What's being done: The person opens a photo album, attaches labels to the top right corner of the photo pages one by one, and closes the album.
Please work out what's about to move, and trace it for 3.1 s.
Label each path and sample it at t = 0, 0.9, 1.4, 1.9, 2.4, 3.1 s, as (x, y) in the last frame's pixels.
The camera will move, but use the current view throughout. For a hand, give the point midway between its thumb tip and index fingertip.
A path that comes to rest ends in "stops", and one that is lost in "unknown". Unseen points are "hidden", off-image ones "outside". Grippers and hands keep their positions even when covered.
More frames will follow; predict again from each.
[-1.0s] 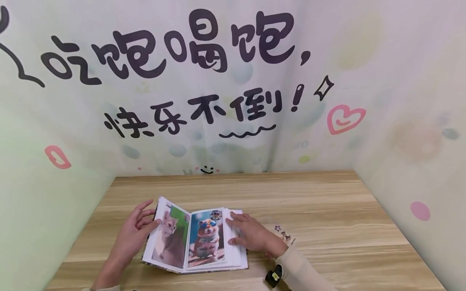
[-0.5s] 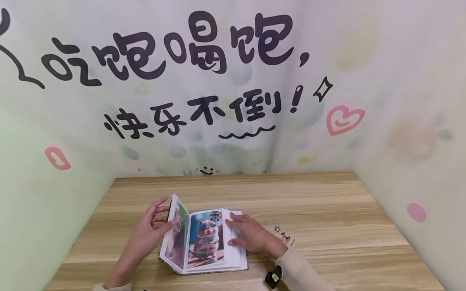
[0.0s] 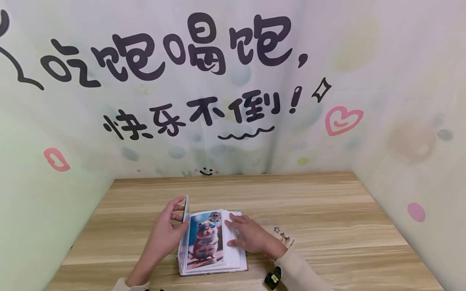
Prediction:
left hand: (187, 209) (206, 210) (219, 217) (230, 224) (229, 233) (231, 237)

